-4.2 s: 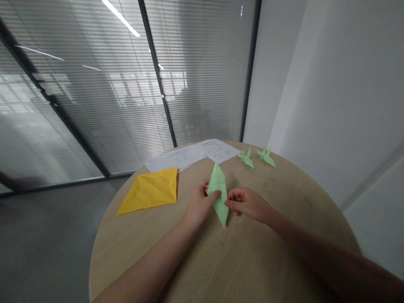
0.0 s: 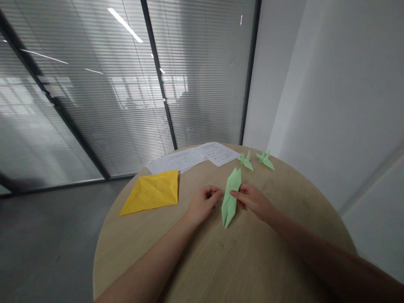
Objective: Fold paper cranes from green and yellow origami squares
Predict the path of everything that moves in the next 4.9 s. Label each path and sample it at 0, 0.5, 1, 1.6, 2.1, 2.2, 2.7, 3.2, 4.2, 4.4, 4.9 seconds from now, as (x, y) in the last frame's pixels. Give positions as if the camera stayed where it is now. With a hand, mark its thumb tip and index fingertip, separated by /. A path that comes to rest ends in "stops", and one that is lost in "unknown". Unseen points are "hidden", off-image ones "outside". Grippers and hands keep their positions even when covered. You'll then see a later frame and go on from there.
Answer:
partly folded green origami paper: (231, 197) (222, 193) (224, 197) (224, 195) (224, 196) (224, 195) (225, 197) (223, 196) (227, 196) stops
right hand: (229, 192)/(234, 198) (227, 193)/(230, 189) (225, 198)/(229, 196) (224, 199)/(226, 197) (226, 197)/(229, 195) (226, 197)/(228, 195) (227, 196)/(231, 194) (224, 200)/(226, 197) (228, 194)/(228, 193) (228, 194)/(228, 193) (228, 194)/(227, 190)

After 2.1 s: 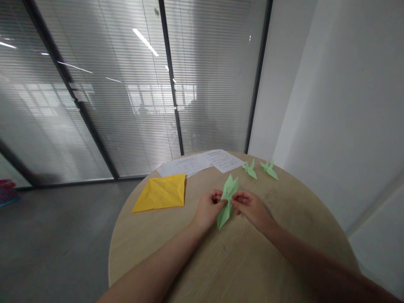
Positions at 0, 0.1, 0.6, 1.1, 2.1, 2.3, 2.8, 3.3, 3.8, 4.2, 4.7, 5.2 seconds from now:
left hand: (228, 202)/(226, 199) (227, 201)/(226, 198) (228, 203)/(227, 198) (226, 202)/(226, 197) (229, 193)/(231, 201) (229, 194)/(231, 203) (231, 195)/(232, 202) (232, 198)/(230, 198) (233, 198)/(226, 199) (230, 194)/(225, 197) (230, 196)/(226, 200) (233, 199)/(226, 197)

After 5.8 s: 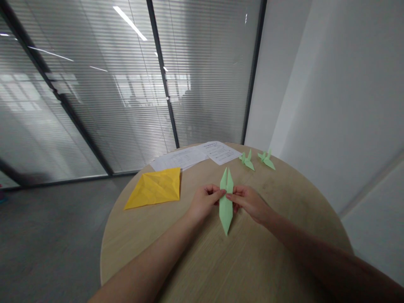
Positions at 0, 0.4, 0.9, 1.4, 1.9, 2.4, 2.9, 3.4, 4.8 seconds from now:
left hand: (228, 190)/(221, 196) (227, 190)/(221, 186) (223, 191)/(226, 190) (222, 189)/(224, 186) (225, 191)/(227, 192) (225, 190)/(218, 190) (223, 193)/(225, 193) (223, 195)/(226, 198) (224, 188)/(216, 187)
right hand: (223, 196)/(225, 199) (226, 192)/(229, 185) (229, 190)/(230, 190) (230, 192)/(227, 188) (228, 190)/(227, 191) (228, 190)/(231, 185) (229, 191)/(233, 193) (226, 195)/(231, 196) (227, 191)/(233, 190)

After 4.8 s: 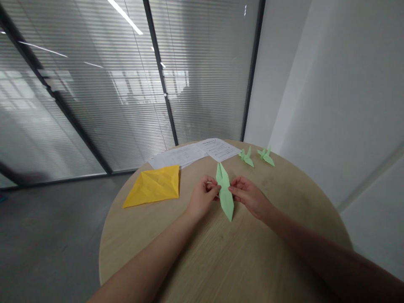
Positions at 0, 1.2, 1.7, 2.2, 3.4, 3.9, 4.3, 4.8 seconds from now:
partly folded green origami paper: (225, 190) (224, 188) (226, 189) (222, 191) (225, 178) (225, 180) (226, 184) (227, 179)
left hand: (224, 186)/(215, 185) (224, 188)/(217, 189) (224, 185)/(217, 186) (224, 189)/(225, 188) (226, 186)/(224, 190) (225, 187)/(222, 185) (225, 185)/(222, 193) (229, 190)/(229, 189)
right hand: (227, 188)/(233, 187) (224, 193)/(228, 191) (227, 188)/(232, 187) (230, 187)/(224, 183) (228, 188)/(229, 190) (226, 190)/(228, 186) (225, 189)/(229, 191) (226, 187)/(230, 189)

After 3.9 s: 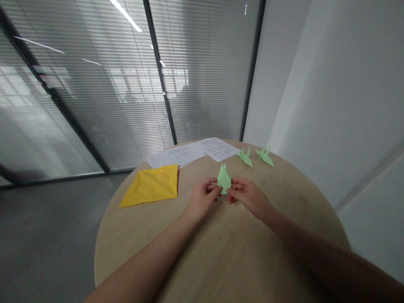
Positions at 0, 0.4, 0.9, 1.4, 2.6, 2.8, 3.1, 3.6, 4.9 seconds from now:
left hand: (224, 187)/(220, 185) (224, 185)/(220, 193) (228, 190)/(227, 189) (222, 189)/(226, 190) (222, 188)/(217, 180) (221, 188)/(218, 184) (219, 187)/(221, 187) (219, 188)/(218, 187) (223, 186)/(218, 174)
right hand: (224, 191)/(226, 186) (224, 189)/(227, 191) (225, 187)/(229, 189) (225, 192)/(220, 186) (225, 190)/(230, 182) (225, 189)/(227, 185) (227, 188)/(225, 188) (226, 191)/(232, 184) (228, 187)/(231, 178)

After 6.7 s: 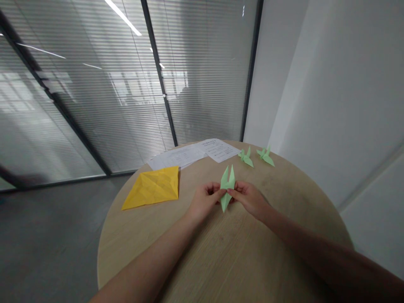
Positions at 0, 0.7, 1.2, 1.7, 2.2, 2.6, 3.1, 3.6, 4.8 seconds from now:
partly folded green origami paper: (227, 189) (225, 191) (227, 194) (227, 186) (228, 185) (227, 191) (226, 201) (226, 201) (225, 197)
left hand: (228, 190)/(224, 191) (224, 190)/(221, 196) (219, 183)/(217, 178) (223, 192)/(226, 193) (227, 193)/(225, 192) (219, 184)/(219, 182) (213, 184)/(219, 176) (212, 186)/(216, 185) (215, 180)/(216, 179)
right hand: (225, 191)/(227, 195) (224, 193)/(227, 197) (225, 196)/(225, 196) (227, 189)/(228, 192) (227, 191)/(231, 186) (225, 194)/(223, 194) (224, 205)/(222, 205) (223, 205)/(222, 203) (224, 201)/(223, 201)

